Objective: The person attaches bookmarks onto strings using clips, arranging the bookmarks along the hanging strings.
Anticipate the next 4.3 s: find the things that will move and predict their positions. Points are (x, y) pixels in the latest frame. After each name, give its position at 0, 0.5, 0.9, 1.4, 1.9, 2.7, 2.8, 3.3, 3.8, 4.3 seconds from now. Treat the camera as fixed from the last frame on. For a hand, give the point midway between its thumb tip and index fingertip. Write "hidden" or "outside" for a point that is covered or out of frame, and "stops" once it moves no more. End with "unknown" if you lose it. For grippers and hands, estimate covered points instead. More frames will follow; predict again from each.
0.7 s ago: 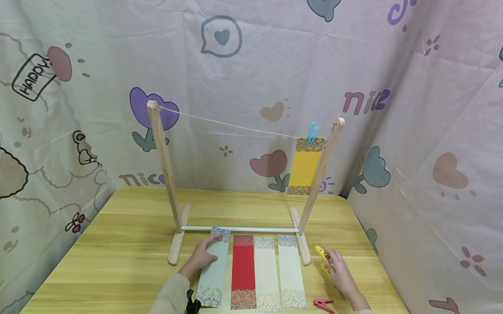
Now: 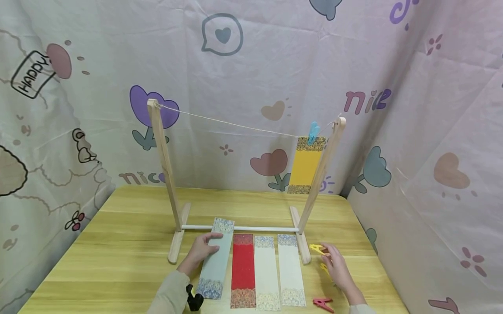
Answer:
pale blue bookmark: (216, 258) (218, 255) (220, 252) (220, 252) (221, 251) (224, 247) (225, 245) (229, 238) (232, 234) (235, 227)
yellow clothespin: (318, 249) (317, 243) (317, 242) (316, 243) (316, 239) (314, 225) (313, 222) (313, 209) (312, 198) (305, 189)
left hand: (214, 245) (216, 241) (217, 239) (217, 239) (218, 238) (221, 233) (222, 232) (226, 226) (229, 223) (232, 215)
right hand: (318, 253) (316, 246) (316, 246) (315, 247) (316, 242) (314, 227) (313, 225) (314, 211) (314, 200) (307, 190)

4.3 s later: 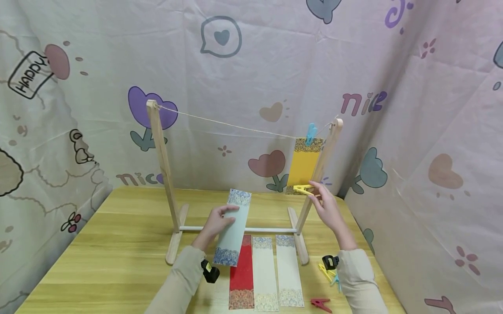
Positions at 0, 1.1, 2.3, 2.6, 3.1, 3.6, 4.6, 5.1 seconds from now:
pale blue bookmark: (233, 228) (240, 217) (249, 202) (252, 196) (255, 189) (259, 183) (261, 178) (265, 174)
yellow clothespin: (303, 189) (298, 171) (300, 145) (300, 138) (298, 134) (294, 133) (288, 137) (286, 139)
left hand: (230, 215) (239, 205) (248, 191) (252, 187) (256, 180) (261, 174) (263, 170) (267, 167)
right hand: (305, 190) (301, 171) (304, 142) (305, 135) (302, 128) (297, 127) (291, 130) (287, 131)

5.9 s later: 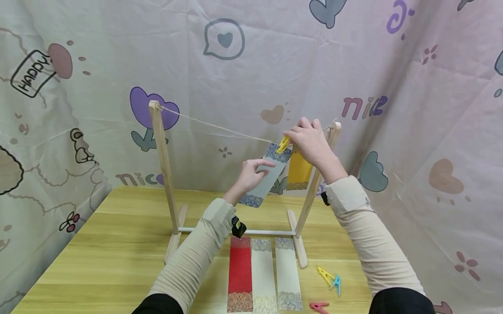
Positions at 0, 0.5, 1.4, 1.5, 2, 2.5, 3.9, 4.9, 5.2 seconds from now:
pale blue bookmark: (266, 175) (267, 177) (276, 175) stops
left hand: (267, 169) (267, 172) (257, 173) (256, 174) (252, 182) (250, 190) (247, 213) (243, 233) (243, 240)
right hand: (282, 137) (281, 139) (292, 140) (294, 141) (300, 154) (306, 163) (303, 202) (303, 228) (302, 233)

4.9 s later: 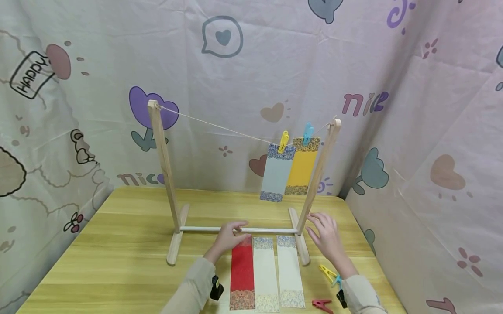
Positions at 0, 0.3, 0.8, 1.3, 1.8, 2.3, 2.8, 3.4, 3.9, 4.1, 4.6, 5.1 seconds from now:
left hand: (244, 231) (244, 238) (244, 251) (242, 258) (241, 259) (238, 260) (238, 262) (238, 262) (237, 259) stops
right hand: (304, 225) (303, 230) (306, 238) (311, 250) (313, 261) (321, 271) (322, 277) (323, 277) (322, 277) (324, 277) (326, 273) (323, 269)

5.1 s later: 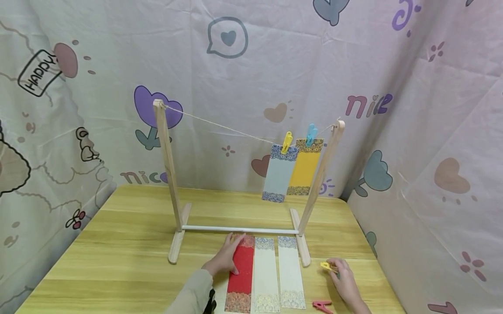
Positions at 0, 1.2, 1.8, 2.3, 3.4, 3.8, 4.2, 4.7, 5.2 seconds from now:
red bookmark: (240, 273) (240, 263) (239, 259) (237, 251) (237, 237) (238, 233) (238, 228) (239, 224) (239, 220)
yellow clothespin: (327, 267) (318, 247) (317, 232) (314, 221) (307, 193) (300, 186) (295, 177) (288, 166) (282, 153)
left hand: (237, 256) (235, 251) (235, 244) (233, 236) (233, 225) (234, 221) (234, 217) (235, 212) (235, 208)
right hand: (325, 270) (315, 250) (314, 235) (312, 224) (305, 196) (300, 187) (294, 177) (287, 165) (283, 151)

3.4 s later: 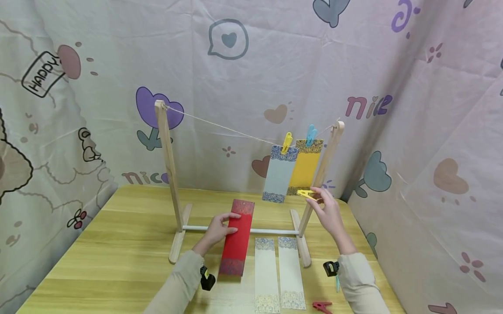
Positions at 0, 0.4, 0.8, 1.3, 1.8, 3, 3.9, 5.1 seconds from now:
red bookmark: (237, 237) (238, 233) (238, 228) (239, 224) (239, 220) (240, 200) (245, 184) (245, 173)
yellow clothespin: (307, 194) (300, 187) (295, 177) (288, 166) (282, 154) (275, 137) (267, 135) (262, 139)
left hand: (233, 225) (234, 221) (234, 217) (235, 213) (235, 208) (238, 189) (243, 174) (244, 164)
right hand: (305, 196) (299, 187) (294, 177) (287, 165) (282, 152) (273, 134) (266, 133) (257, 136)

